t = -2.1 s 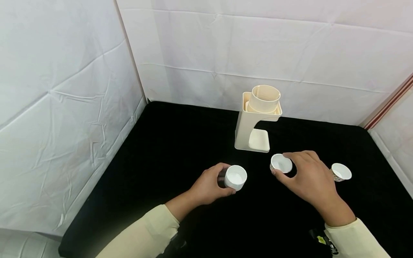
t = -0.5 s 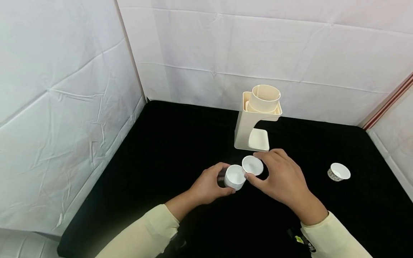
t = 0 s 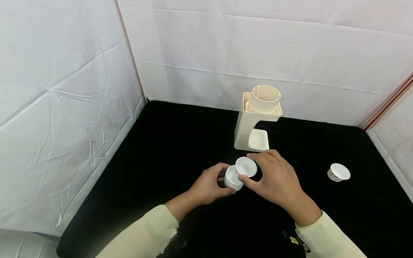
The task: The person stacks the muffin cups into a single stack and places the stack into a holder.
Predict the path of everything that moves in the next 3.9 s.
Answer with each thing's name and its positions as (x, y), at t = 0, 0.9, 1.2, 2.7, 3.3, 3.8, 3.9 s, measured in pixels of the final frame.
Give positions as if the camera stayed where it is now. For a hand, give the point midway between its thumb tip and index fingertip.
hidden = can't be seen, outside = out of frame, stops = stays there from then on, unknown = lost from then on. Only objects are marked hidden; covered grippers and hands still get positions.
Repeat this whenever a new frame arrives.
white patterned paper muffin cup: (246, 168) (237, 172) stops
right hand: (239, 166) (231, 169) (230, 170) (248, 164) (263, 161) (274, 159) (274, 159)

